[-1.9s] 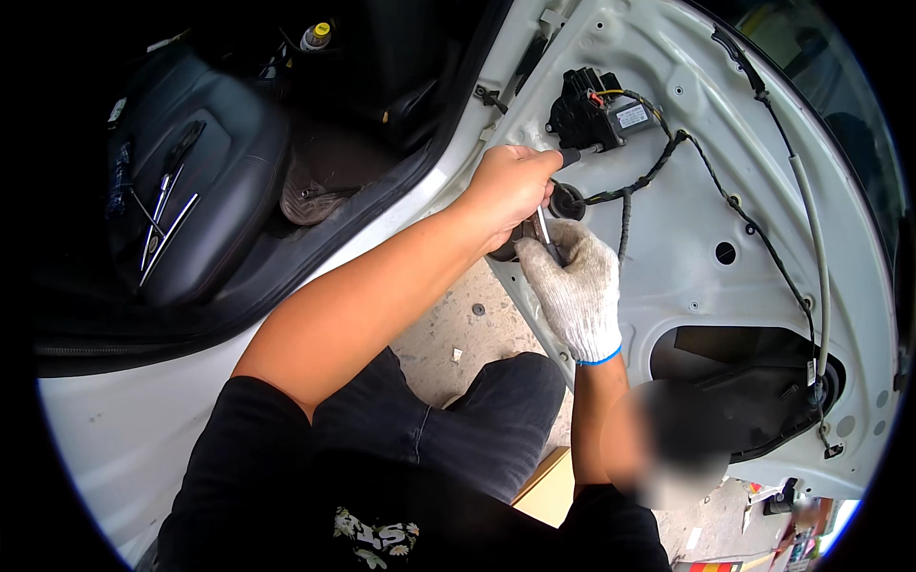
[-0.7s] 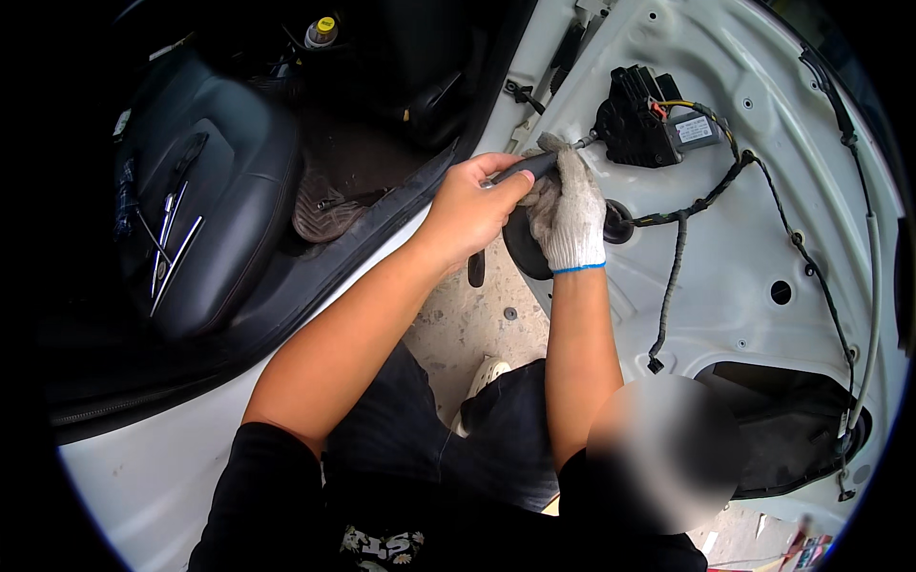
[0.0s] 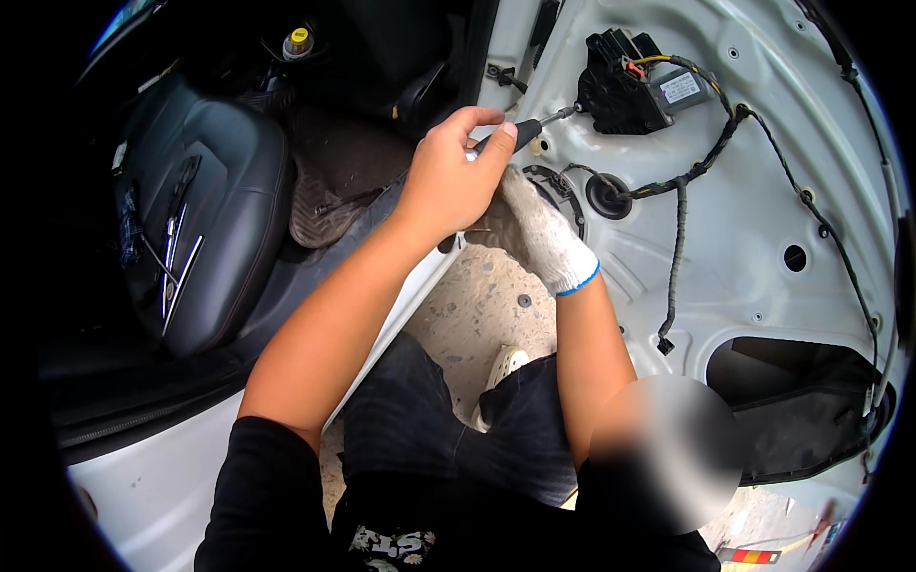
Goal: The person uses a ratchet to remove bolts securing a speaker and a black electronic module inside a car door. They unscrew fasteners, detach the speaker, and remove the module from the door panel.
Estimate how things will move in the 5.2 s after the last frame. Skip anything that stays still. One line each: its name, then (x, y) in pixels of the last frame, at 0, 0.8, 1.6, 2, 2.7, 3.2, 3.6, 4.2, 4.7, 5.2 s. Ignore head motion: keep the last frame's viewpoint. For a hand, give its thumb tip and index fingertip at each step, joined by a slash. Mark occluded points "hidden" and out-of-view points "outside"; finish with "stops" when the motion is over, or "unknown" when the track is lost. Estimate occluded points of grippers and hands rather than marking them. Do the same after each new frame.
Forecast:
ratchet wrench with black-grip extension: (481, 152) (479, 149) (453, 153) (478, 165) (475, 170) (468, 173) (445, 146) (480, 116) stops
left hand: (512, 131)/(499, 127) (506, 149)/(495, 131) (497, 138)/(487, 137) (483, 114)/(494, 137) (497, 128)/(495, 136) (497, 128)/(496, 135) (455, 92)/(453, 106) (502, 56)/(506, 66) stops
right hand: (502, 168)/(462, 188) (388, 196)/(390, 182) (418, 207)/(435, 220) (489, 206)/(505, 195) (478, 230)/(480, 214) (470, 236)/(471, 215) (559, 231)/(488, 202) (542, 225)/(487, 210) (532, 228)/(487, 205) (526, 224)/(487, 207)

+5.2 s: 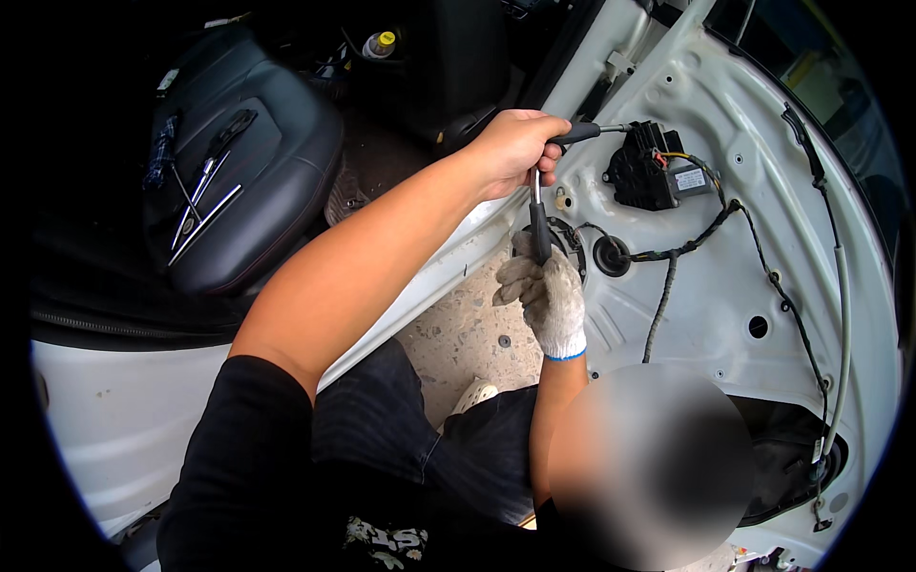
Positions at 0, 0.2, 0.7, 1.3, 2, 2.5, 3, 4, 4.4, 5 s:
ratchet wrench with black-grip extension: (538, 169) (542, 167) (554, 140) (593, 133) (560, 118) (578, 123) (569, 127) (545, 115) (553, 122) (553, 121)
left hand: (567, 125)/(569, 134) (574, 125)/(575, 136) (567, 102)/(574, 127) (594, 147)/(583, 131) (585, 129)/(576, 116) (560, 88)/(569, 122) (582, 140)/(578, 121) (580, 130)/(565, 114) (558, 83)/(574, 117) (582, 128)/(564, 119)
right hand: (552, 263)/(517, 242) (551, 256)/(519, 239) (590, 191)/(596, 189) (467, 170)/(479, 153) (482, 166)/(497, 167) (622, 139)/(629, 139) (473, 163)/(489, 158) (489, 171)/(496, 180) (576, 142)/(592, 152) (502, 173)/(510, 182)

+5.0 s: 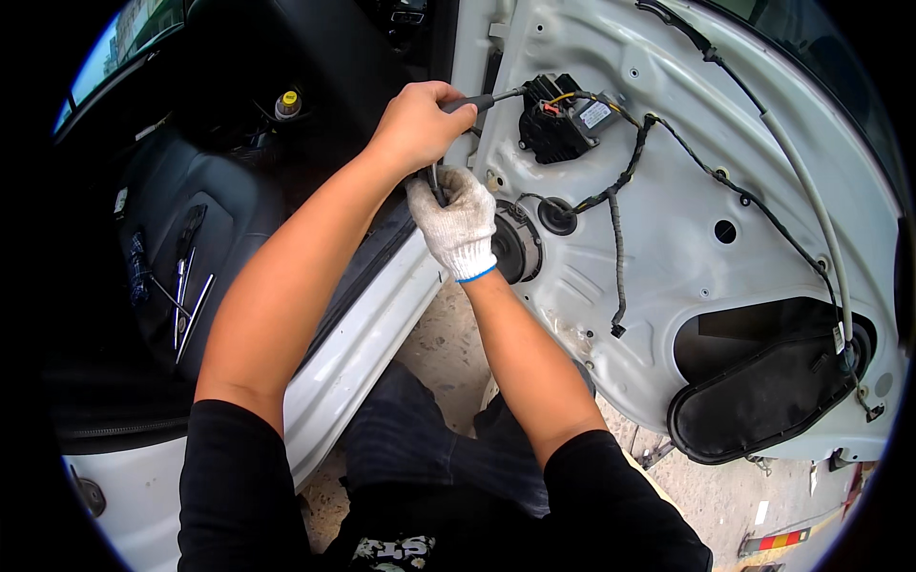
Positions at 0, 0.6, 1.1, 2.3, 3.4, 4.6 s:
ratchet wrench with black-grip extension: (445, 116) (450, 118) (444, 118) (410, 148) (440, 128) (453, 340)
black wiring plug with orange and yellow wires: (550, 109) (550, 109) (550, 109) (550, 109) (550, 109) (583, 71)
left hand: (474, 111)/(459, 108) (452, 82)/(472, 104) (466, 113)/(459, 113) (431, 79)/(435, 98) (450, 94)/(452, 109) (452, 325)/(474, 322)
right hand: (415, 183)/(429, 186) (464, 173)/(491, 165) (415, 194)/(423, 189) (368, 233)/(377, 225) (455, 195)/(463, 182) (597, 61)/(609, 63)

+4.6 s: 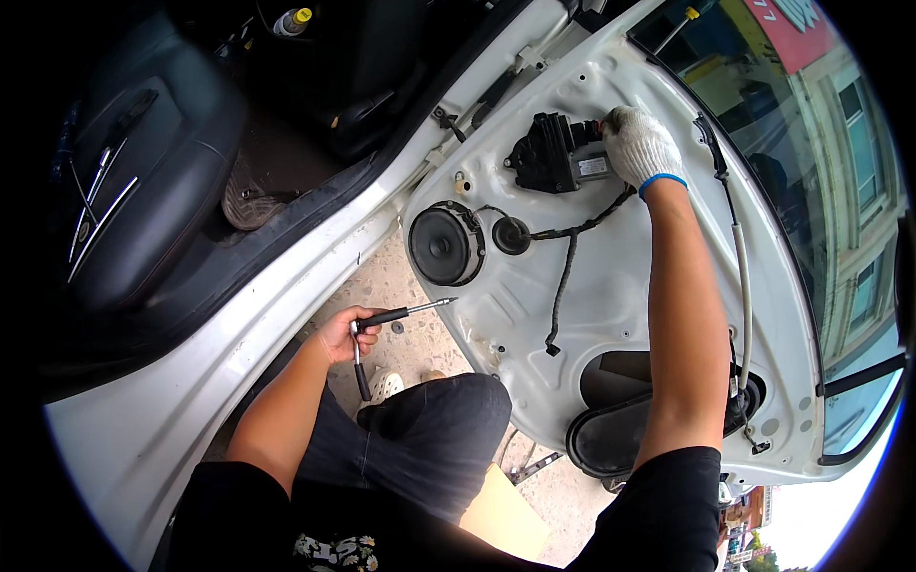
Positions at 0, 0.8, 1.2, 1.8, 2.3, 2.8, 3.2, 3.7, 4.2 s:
ratchet wrench with black-grip extension: (362, 329) (334, 348) (336, 350) (338, 352) (339, 354) stops
left hand: (365, 313)/(386, 315) (336, 334)/(345, 339) (339, 337)/(348, 342) (343, 341)/(352, 345) (344, 342)/(352, 346) (345, 344)/(354, 347) (345, 343)/(353, 347) (349, 353)/(358, 356) (350, 351)/(356, 355)
right hand: (610, 126)/(614, 130) (615, 129)/(604, 114) (612, 136)/(607, 120) (610, 134)/(601, 124) (608, 137)/(599, 124) (606, 137)/(598, 120) (607, 134)/(601, 120) (609, 129)/(609, 123) (605, 135)/(599, 127)

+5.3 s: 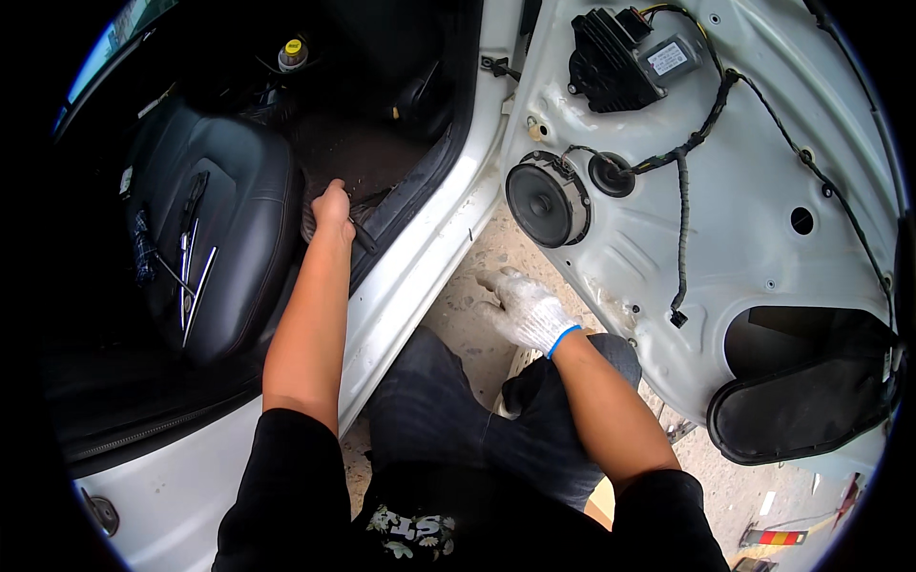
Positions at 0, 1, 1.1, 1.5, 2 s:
ratchet wrench with black-grip extension: (353, 223) (381, 219) stops
left hand: (339, 177)/(332, 184) (553, 290)/(547, 262) (578, 307)/(574, 287) (638, 314)/(626, 317) (646, 327)/(636, 319)
right hand: (490, 307)/(490, 277) (689, 312)/(717, 322) (692, 314)/(706, 327) (696, 311)/(712, 319) (710, 329)/(724, 329)

